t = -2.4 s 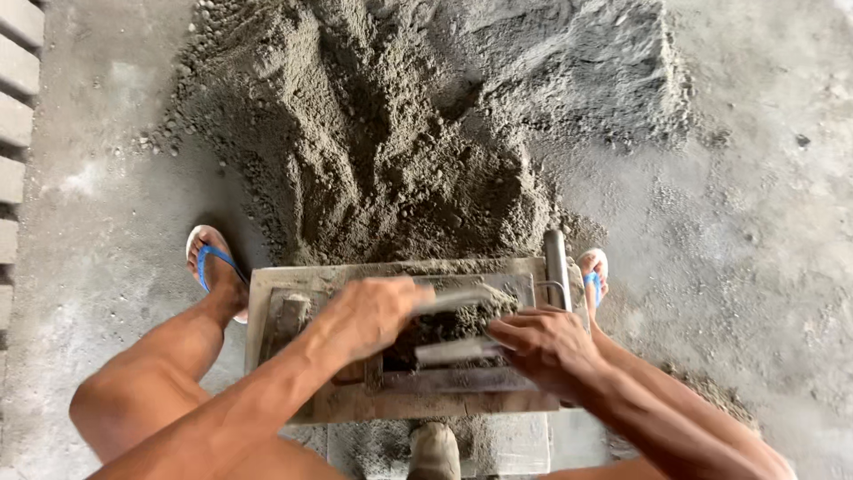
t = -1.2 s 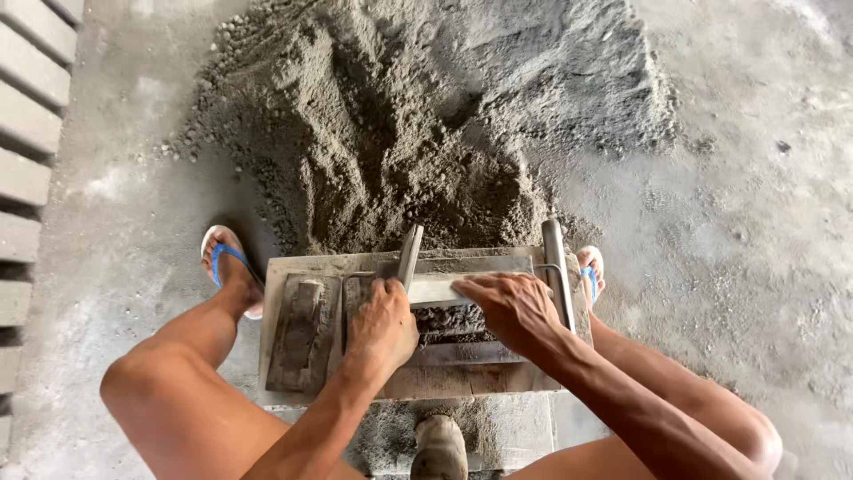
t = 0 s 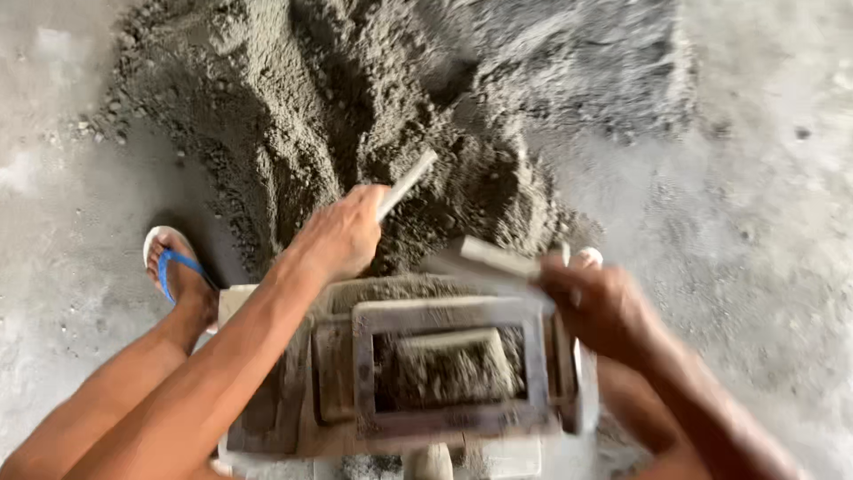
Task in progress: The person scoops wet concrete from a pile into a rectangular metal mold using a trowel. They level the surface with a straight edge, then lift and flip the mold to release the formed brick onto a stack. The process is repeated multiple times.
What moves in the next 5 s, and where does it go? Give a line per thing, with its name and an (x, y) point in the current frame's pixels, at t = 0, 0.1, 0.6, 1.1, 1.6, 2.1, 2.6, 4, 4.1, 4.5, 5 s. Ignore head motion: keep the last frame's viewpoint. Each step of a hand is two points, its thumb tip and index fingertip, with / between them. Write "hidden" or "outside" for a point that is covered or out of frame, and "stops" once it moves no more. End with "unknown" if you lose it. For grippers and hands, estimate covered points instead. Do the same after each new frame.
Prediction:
small metal scraper: (404, 185) (397, 176) (372, 201) (373, 198) (336, 193) (386, 272) (404, 284) (407, 195) stops
small metal scraper: (490, 264) (474, 234) (393, 279) (451, 268) (413, 277) (421, 324) (515, 307) (445, 177) stops
left hand: (367, 237)/(387, 210) (365, 212)/(374, 194) (349, 202)/(358, 193) (346, 206)/(356, 201) (320, 224)/(320, 202) (369, 392)/(363, 344) (404, 411)/(400, 369) (361, 227)/(343, 234) (338, 284)/(320, 298) (317, 340)/(321, 350) (184, 343)/(183, 346)
right hand: (551, 303)/(538, 295) (513, 244)/(513, 247) (416, 259)/(415, 260) (460, 233)/(461, 243) (429, 263)/(434, 268) (497, 385)/(459, 371) (560, 433)/(544, 418) (566, 266)/(560, 284) (586, 321)/(566, 357) (593, 331)/(577, 334) (458, 312)/(461, 315)

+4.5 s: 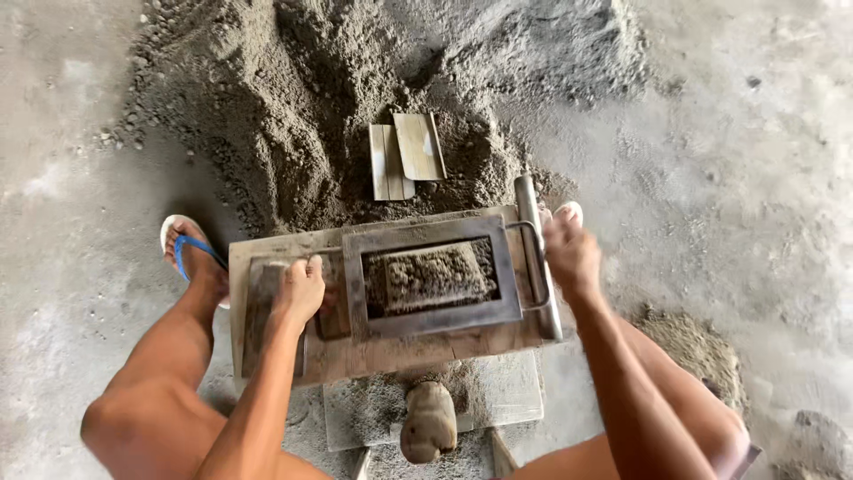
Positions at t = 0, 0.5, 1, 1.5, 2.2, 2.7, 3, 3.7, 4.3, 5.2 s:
wooden tamping block with handle: hidden hidden (214, 473) (64, 442) (470, 245) (461, 252) (464, 255) (424, 279) (420, 279) (431, 263)
steel rod: (537, 257) (537, 257) (537, 257) (537, 257) (544, 255) (565, 238) (635, 206) (509, 269) (480, 336) (498, 343)
left hand: (313, 262)/(319, 280) (201, 270)/(200, 274) (241, 442)/(205, 442) (100, 428)/(76, 415) (496, 280)/(468, 241) (494, 291)/(472, 251) (491, 260)/(476, 246) (401, 328)/(392, 249) (410, 326)/(392, 246) (408, 317)/(396, 245)
right hand: (550, 229)/(539, 238) (423, 201)/(429, 212) (130, 435)/(129, 436) (128, 357)/(142, 369) (531, 244)/(547, 240) (558, 229)/(560, 238) (631, 181)/(614, 199) (472, 276)/(470, 294) (463, 280)/(458, 321) (498, 308)/(478, 347)

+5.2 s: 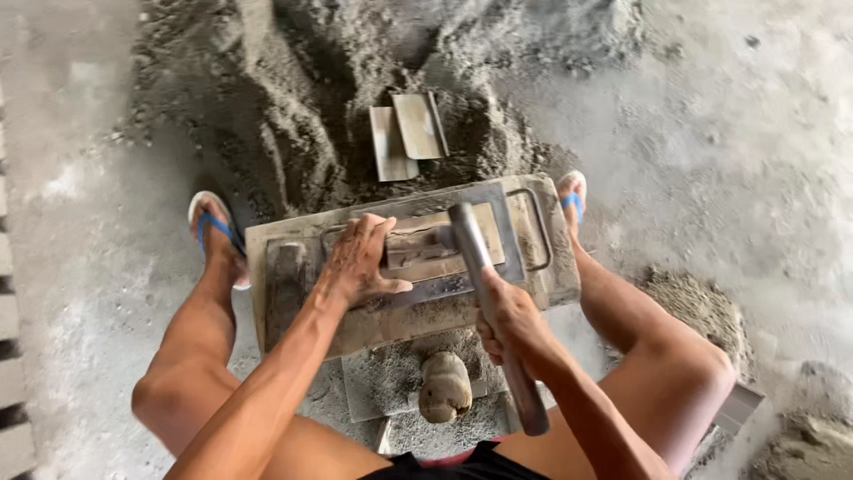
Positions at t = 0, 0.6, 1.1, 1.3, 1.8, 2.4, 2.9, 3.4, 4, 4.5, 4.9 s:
wooden tamping block with handle: (429, 247) (439, 251) (313, 233) (134, 321) (256, 437) (261, 422) (264, 409) stops
steel rod: (497, 317) (525, 231) stops
wide flat metal trowel: (737, 407) (737, 407) (737, 407) hidden hidden hidden hidden (716, 403) (604, 405) (687, 432) (831, 341)
left hand: (412, 300)/(396, 232) (457, 277)/(453, 236) (327, 280)/(301, 229) (149, 358)/(101, 330) (270, 433)/(237, 433) (429, 245)/(422, 217) (554, 252)/(538, 212) outside/(821, 375) (762, 371)/(720, 383) (850, 353)/(818, 352) (746, 240)/(732, 234)
right hand: (495, 284)/(478, 322) (521, 250)/(506, 227) (335, 266)/(318, 215) (141, 353)/(111, 311) (208, 446)/(200, 424) (481, 245)/(500, 212) (660, 302)/(652, 269) (714, 423)/(712, 427) (606, 406)/(595, 412) (684, 433)/(681, 440) (821, 364)/(835, 371)

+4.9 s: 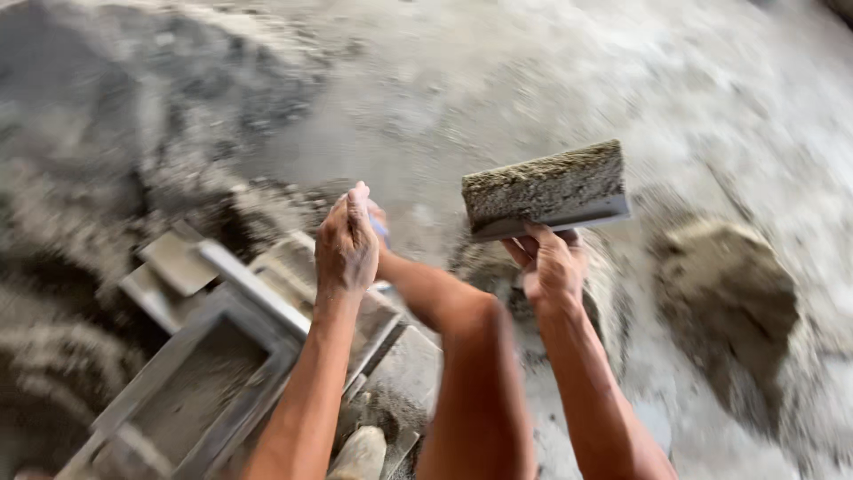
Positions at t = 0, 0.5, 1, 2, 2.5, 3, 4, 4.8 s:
wide flat metal trowel: (546, 193) (147, 437) (64, 381) (115, 348) (130, 412) (191, 371) (215, 353) (195, 377)
left hand: (351, 202)/(367, 193) (113, 441)/(106, 403) outside (123, 436)/(108, 407) outside/(28, 468) (118, 446)/(98, 418) (108, 451)/(96, 415) outside/(25, 479)
right hand: (526, 229)/(543, 224) (219, 426)/(258, 382) (179, 332)/(183, 302) (200, 318)/(195, 299) (196, 388)/(221, 364) (243, 361)/(267, 341) (249, 351)/(276, 325) (239, 361)/(255, 306)

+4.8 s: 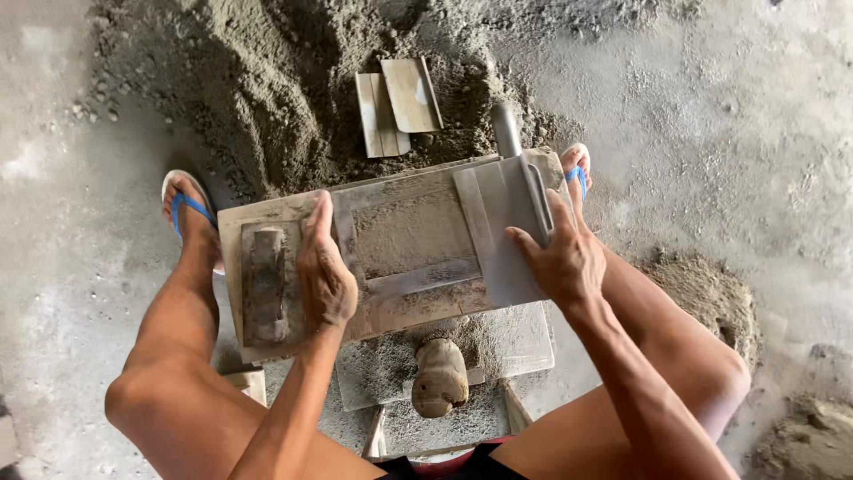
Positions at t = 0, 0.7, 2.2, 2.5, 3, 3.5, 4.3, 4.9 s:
steel rod: (510, 140) (510, 140) (510, 140) (510, 140) (510, 140) (513, 207) (530, 260) (456, 280)
wide flat metal trowel: (508, 231) (731, 345) (738, 375) stops
dark press lid with handle: (269, 283) (269, 283) (269, 283) (269, 283) (251, 276) (427, 228) (424, 221) (428, 220)
left hand: (326, 246)/(332, 203) (758, 318)/(742, 304) (504, 174)/(501, 157) (263, 241)/(250, 237) (272, 267)/(233, 277) (450, 252)/(427, 215) (465, 244)/(433, 202) (414, 276)/(381, 206)
right hand: (509, 238)/(546, 203) (772, 371)/(772, 359) (551, 190)/(546, 198) (379, 243)/(383, 250) (568, 221)/(580, 199) (546, 219)/(541, 236) (558, 263)/(560, 249) (432, 240)/(434, 265)

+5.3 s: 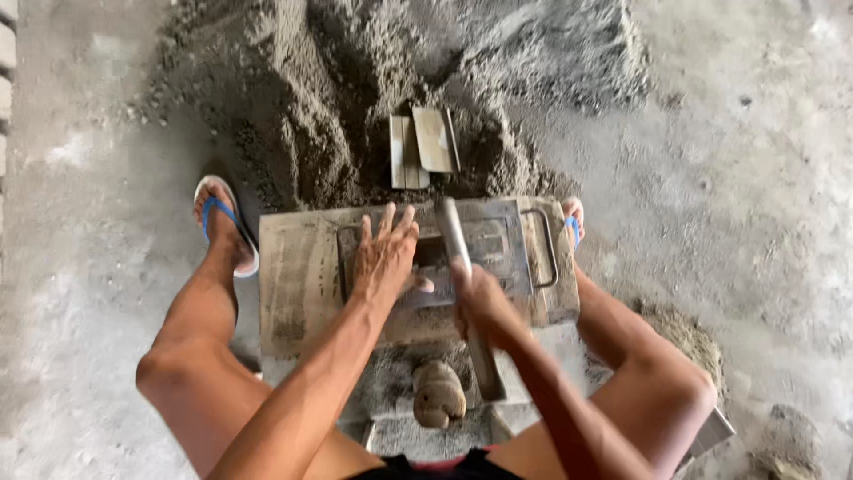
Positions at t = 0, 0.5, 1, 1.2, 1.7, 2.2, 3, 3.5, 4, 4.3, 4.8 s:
rectangular metal brick mold: (446, 253) (446, 253) (446, 253) (446, 253) (451, 262) (449, 260) (436, 213) (464, 422) (445, 385) (445, 376) (475, 380)
steel rod: (469, 299) (477, 289) (483, 301) (473, 305) (575, 279) (554, 253) stops
dark press lid with handle: (444, 251) (442, 259) (445, 260) (444, 252) (451, 264) (448, 260) (437, 212) (462, 431) (459, 439) (459, 439) (465, 414)
left hand: (436, 297)/(413, 236) (431, 295)/(412, 240) (433, 291)/(417, 239) (441, 299)/(415, 235) (355, 232)/(349, 243) (353, 232)/(351, 248) (346, 178)/(350, 195) (364, 367)/(367, 386) (371, 371)/(374, 384) (363, 374)/(361, 382) (494, 467)/(476, 414)
right hand: (461, 263)/(461, 288) (467, 263)/(460, 290) (465, 271)/(468, 305) (465, 283)/(462, 312) (560, 257)/(571, 284) (559, 240)/(558, 236) (528, 175)/(522, 178) (569, 376)/(558, 383) (527, 366)/(522, 378) (524, 366)/(522, 362) (533, 444)/(530, 407)

